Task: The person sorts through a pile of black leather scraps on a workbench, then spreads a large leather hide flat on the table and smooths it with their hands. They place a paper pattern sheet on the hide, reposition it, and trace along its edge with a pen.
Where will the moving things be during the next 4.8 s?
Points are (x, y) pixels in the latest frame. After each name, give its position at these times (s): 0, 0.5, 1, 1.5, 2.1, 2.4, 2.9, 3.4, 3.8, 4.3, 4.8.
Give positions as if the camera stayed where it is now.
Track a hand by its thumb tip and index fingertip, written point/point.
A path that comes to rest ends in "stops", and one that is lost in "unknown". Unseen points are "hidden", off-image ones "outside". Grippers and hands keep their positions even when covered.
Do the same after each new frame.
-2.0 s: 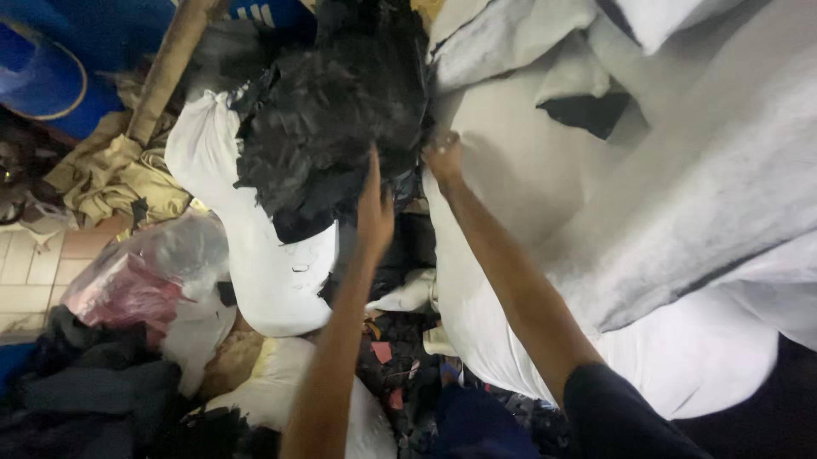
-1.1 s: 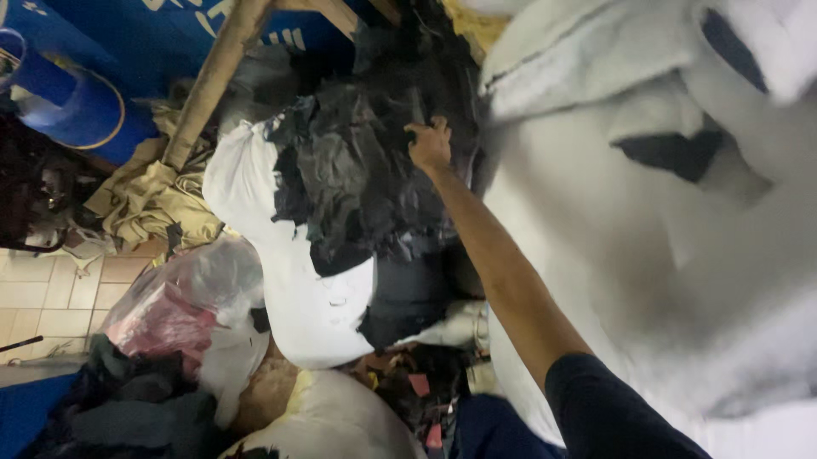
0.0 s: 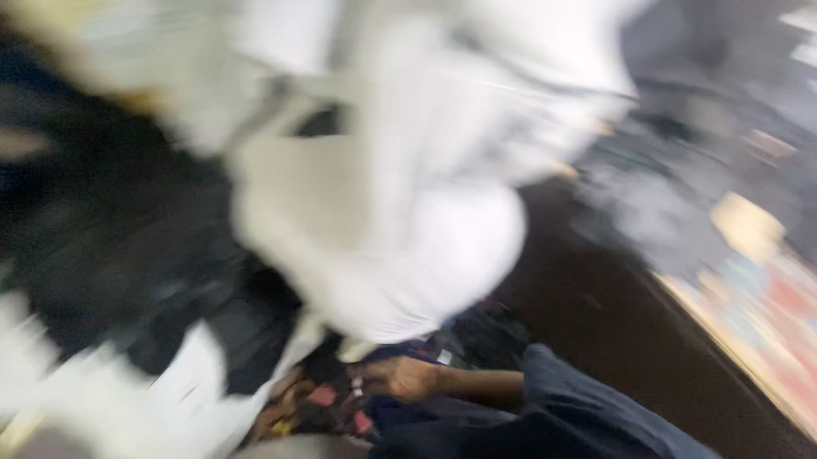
small black leather scrap: hidden hidden hidden hidden hidden hidden hidden hidden hidden (807, 295) outside
left hand: (231, 413)/(203, 410) (415, 403)/(412, 392) (622, 311)/(622, 302) outside (782, 174)/(790, 172) outside outside outside (791, 379)/(785, 370) outside outside
right hand: (377, 395)/(362, 392) (705, 384)/(724, 371) outside outside/(816, 267) outside outside outside outside outside outside outside

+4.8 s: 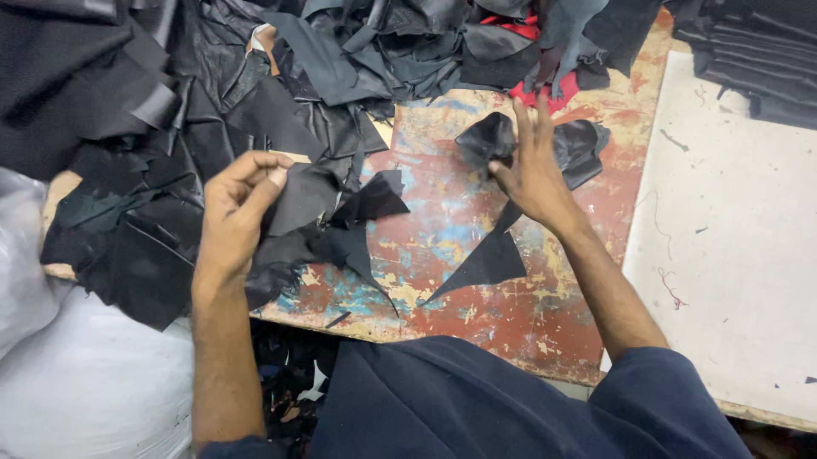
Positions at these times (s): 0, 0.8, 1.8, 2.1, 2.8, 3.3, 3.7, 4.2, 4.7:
angular black leather scrap: (577, 150) (567, 155) (541, 167) stops
crumpled pointed black leather scrap: (488, 255) (488, 255) (488, 255) (491, 261) (435, 154) (450, 161) stops
narrow dark gray leather scrap: (351, 242) (351, 242) (351, 242) (351, 242) (251, 370) (322, 231) (354, 293) (359, 323) (372, 336)
small black leather scrap: (485, 140) (471, 152) (471, 152) (471, 152) hidden hidden hidden hidden hidden
soft black leather offcut: (301, 204) (333, 254) (389, 240) (496, 227) hidden hidden hidden hidden hidden
left hand: (283, 174)/(295, 165) (363, 280)/(332, 223) (357, 199)/(345, 190) (403, 260)/(390, 232) (257, 356)/(246, 346) (331, 271)/(322, 239) (316, 301)/(323, 290) (377, 296)/(354, 267) (324, 238)/(315, 242)
right hand: (496, 168)/(521, 101) (583, 185)/(612, 147) (470, 286)/(465, 273) (524, 241)/(543, 203) (435, 162)/(426, 143) (368, 281)/(356, 272) (432, 319)/(411, 310) (449, 316)/(437, 305) (455, 306)/(460, 322)

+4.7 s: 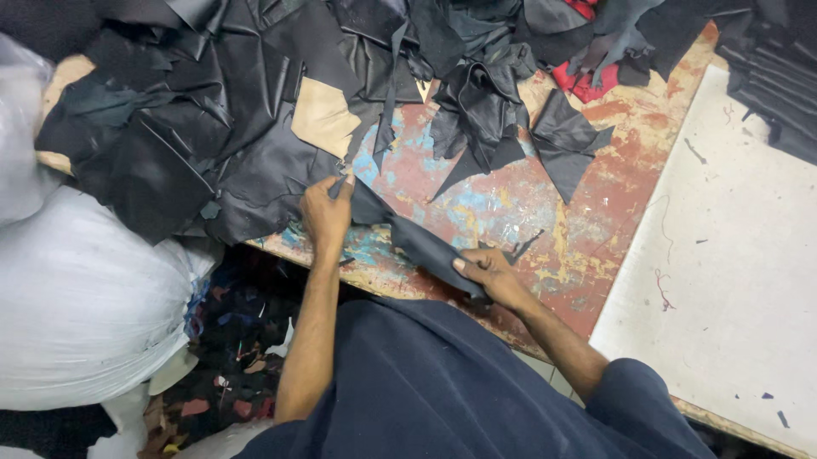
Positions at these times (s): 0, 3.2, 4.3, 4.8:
long black leather strip: hidden hidden (420, 23) (429, 78)
right hand: (460, 265)/(460, 281) (472, 12)/outside outside (476, 78)/(489, 26)

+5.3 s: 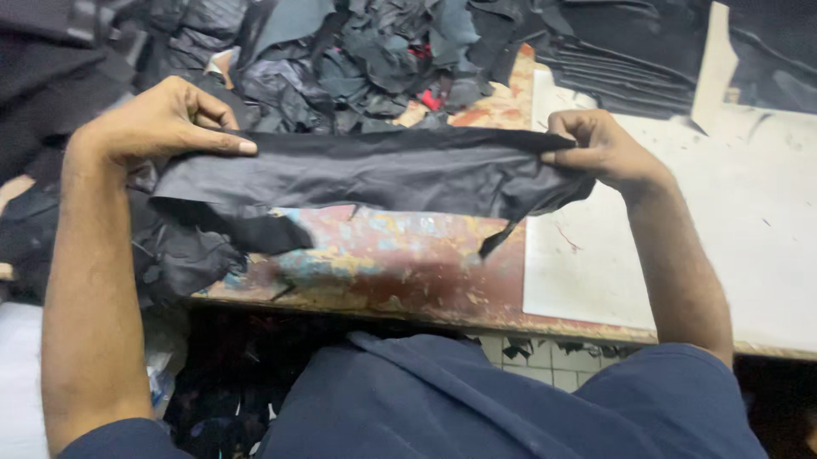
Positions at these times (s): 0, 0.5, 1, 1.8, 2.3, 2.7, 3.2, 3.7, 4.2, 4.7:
long black leather strip: (377, 176) (539, 275) (622, 318) (614, 249) (599, 265) (580, 273) (585, 273) (585, 266) (572, 255) (572, 255)
left hand: (247, 153)/(228, 156) (424, 252)/(411, 252) (558, 299)/(541, 285) (561, 244)/(538, 229) (546, 254)/(525, 241) (546, 257)/(521, 234) (659, 290)/(643, 246) (710, 289)/(690, 250) (783, 317)/(765, 254) outside
right hand: (541, 157)/(564, 155) (768, 294)/(780, 294) outside (785, 239)/(796, 244) (742, 299)/(761, 255) (690, 308)/(708, 256) (669, 303)/(665, 252) (766, 287)/(797, 268) outside outside

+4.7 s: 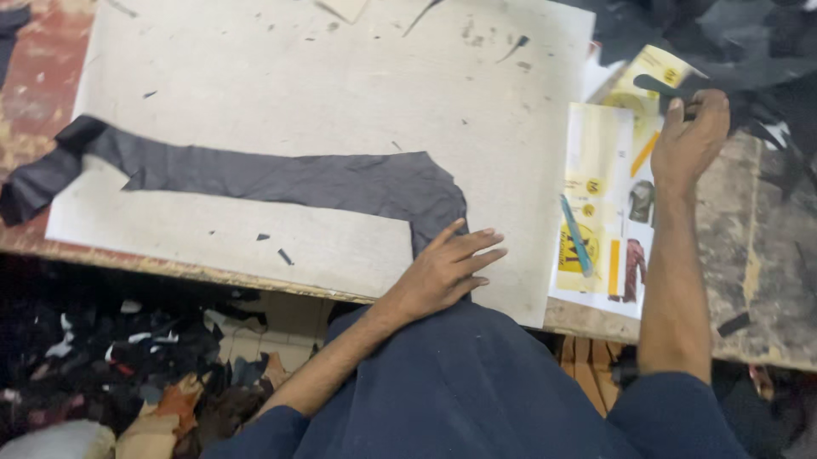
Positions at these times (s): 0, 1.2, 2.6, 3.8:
dark rectangular pattern piece: (689, 87) (354, 185) (352, 188) (353, 181)
left hand: (484, 286)/(505, 251) (282, 190)/(266, 193) (323, 200)/(298, 172) (271, 190)/(239, 175)
right hand: (676, 103)/(691, 95) (427, 180)/(443, 156) (444, 222)/(439, 207) (433, 224)/(433, 203)

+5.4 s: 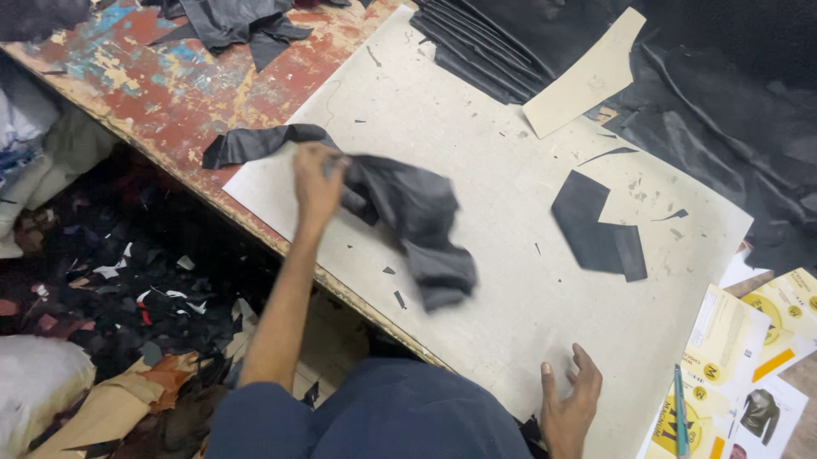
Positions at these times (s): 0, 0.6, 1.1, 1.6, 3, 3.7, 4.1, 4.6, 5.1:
long black leather strip: (377, 198) (321, 157) hidden hidden hidden hidden hidden hidden hidden
gray-backed black leather piece: hidden hidden hidden outside (193, 46) outside (420, 246) (458, 305) (506, 206)
left hand: (347, 161)/(338, 156) (286, 108)/(285, 85) (295, 51)/outside outside (134, 81)/(142, 76) outside (485, 312)/(528, 264) (423, 261)/(454, 223) (457, 122)/(468, 117)
right hand: (548, 365)/(577, 346) (474, 337)/(482, 314) (361, 95)/(357, 71) outside (234, 110)/(237, 51) (335, 211)/(345, 187) (567, 313)/(591, 314) (555, 383)/(613, 376) (703, 351)/(693, 312)

